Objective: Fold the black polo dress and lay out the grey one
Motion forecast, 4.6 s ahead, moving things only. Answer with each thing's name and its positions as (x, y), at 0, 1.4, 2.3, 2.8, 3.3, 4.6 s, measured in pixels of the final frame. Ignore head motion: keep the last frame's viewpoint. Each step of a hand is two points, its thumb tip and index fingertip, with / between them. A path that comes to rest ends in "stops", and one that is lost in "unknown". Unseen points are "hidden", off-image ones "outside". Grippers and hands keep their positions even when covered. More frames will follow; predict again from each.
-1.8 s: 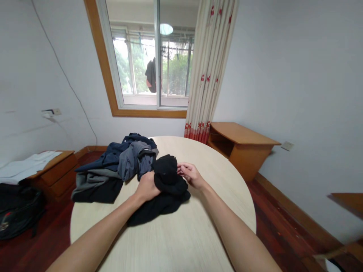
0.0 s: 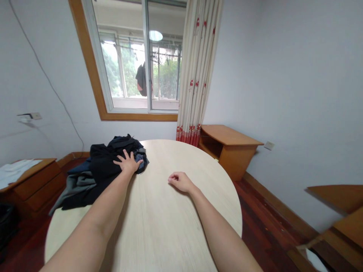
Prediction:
black polo dress: (108, 160) (102, 164) (102, 164) (109, 163) (129, 167) (154, 188)
blue-grey garment: (141, 159) (123, 169) stops
left hand: (141, 159)/(131, 152) (148, 183)/(146, 190) (126, 165)/(126, 166) (101, 165)/(106, 164) (157, 191)/(162, 196) (161, 191)/(165, 188)
right hand: (168, 180)/(168, 181) (169, 185)/(174, 187) (169, 184)/(174, 186) (169, 184)/(173, 186) (164, 178)/(164, 182) (166, 179)/(163, 174)

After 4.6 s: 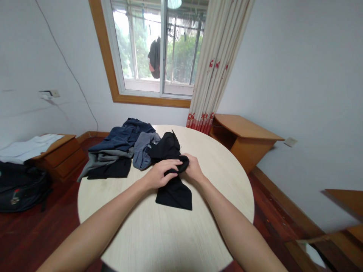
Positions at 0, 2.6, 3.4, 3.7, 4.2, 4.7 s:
black polo dress: (171, 170) (178, 170) (160, 203) (159, 205) (159, 204) (160, 202)
left hand: (177, 174)/(181, 171) (150, 152)/(150, 154) (121, 143)/(136, 152) (163, 166)/(162, 157) (156, 158)/(154, 157) (179, 184)/(184, 177)
right hand: (181, 163)/(178, 158) (195, 151)/(194, 152) (201, 147)/(192, 151) unknown

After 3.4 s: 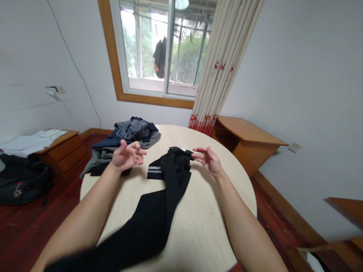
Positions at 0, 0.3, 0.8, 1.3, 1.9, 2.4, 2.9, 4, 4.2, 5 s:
black polo dress: (162, 204) (160, 206) (161, 205) (162, 203) (164, 204) (167, 195) (166, 193) (169, 190) (169, 191) (180, 164)
left hand: (125, 141)/(139, 151) (165, 166)/(164, 158) (159, 158)/(156, 158) (181, 185)/(187, 179) (169, 176)/(173, 168) (148, 157)/(150, 150) (161, 168)/(160, 168) (152, 152)/(156, 146) (146, 150)/(152, 141) (154, 110)/(154, 115)

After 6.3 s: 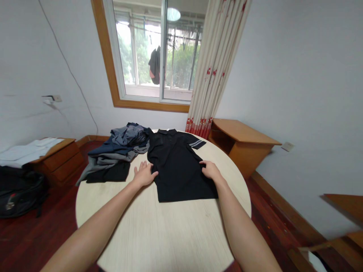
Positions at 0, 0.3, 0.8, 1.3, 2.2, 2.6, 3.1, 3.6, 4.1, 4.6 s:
black polo dress: (177, 166) (178, 166) (176, 170) (176, 169) (180, 176) (177, 179) (177, 178) (184, 185) (187, 196) (180, 188)
left hand: (156, 171)/(152, 167) (156, 163)/(154, 162) (140, 175)/(135, 166) (163, 209)/(166, 197) (169, 218)/(167, 213) (166, 174)/(167, 169) (155, 170)/(151, 161) (175, 200)/(177, 178) (183, 230)/(189, 199) (173, 158)/(169, 152)
right hand: (204, 170)/(199, 163) (206, 169)/(201, 164) (217, 174)/(212, 170) (212, 169)/(209, 163) (219, 172)/(215, 170) (188, 165)/(187, 159) (202, 167)/(205, 161) (209, 175)/(211, 168) (203, 176)/(208, 172) (182, 157)/(186, 152)

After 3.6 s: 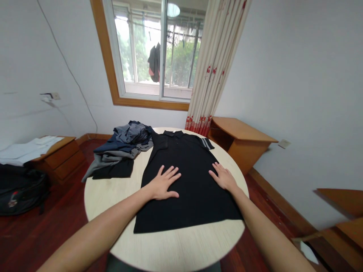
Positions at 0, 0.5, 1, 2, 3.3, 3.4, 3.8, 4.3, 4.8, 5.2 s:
black polo dress: (186, 181) (190, 191) (182, 185) (183, 188) (183, 191) (184, 192) (184, 191) (180, 183) stops
left hand: (179, 195)/(180, 175) (187, 222)/(192, 194) (175, 156)/(171, 151) (163, 156)/(157, 151) (186, 238)/(194, 209) (188, 247)/(194, 215) (190, 186)/(189, 176) (171, 149)/(166, 144) (157, 146)/(153, 143) (147, 144)/(148, 138)
right hand: (210, 172)/(212, 165) (205, 173)/(209, 169) (184, 155)/(188, 150) (205, 150)/(205, 149) (202, 157)/(201, 156) (202, 157)/(202, 156) (187, 155)/(189, 151) (187, 147)/(192, 143) (193, 146)/(196, 143) (193, 146)/(196, 143)

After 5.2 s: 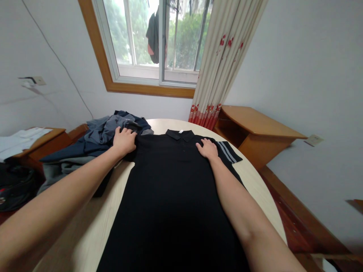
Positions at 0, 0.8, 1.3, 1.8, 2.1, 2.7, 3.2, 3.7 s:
left hand: (134, 142)/(137, 135) (138, 129)/(139, 125) (155, 144)/(156, 141) (159, 145)/(154, 138) (159, 145)/(152, 137) (159, 144)/(152, 137) (159, 144)/(152, 137) (174, 149)/(173, 140)
right hand: (197, 144)/(201, 140) (197, 143)/(201, 140) (197, 143)/(201, 140) (200, 142)/(206, 139) (204, 142)/(211, 137) (213, 145)/(220, 142) (184, 148)/(190, 142) (189, 146)/(193, 141)

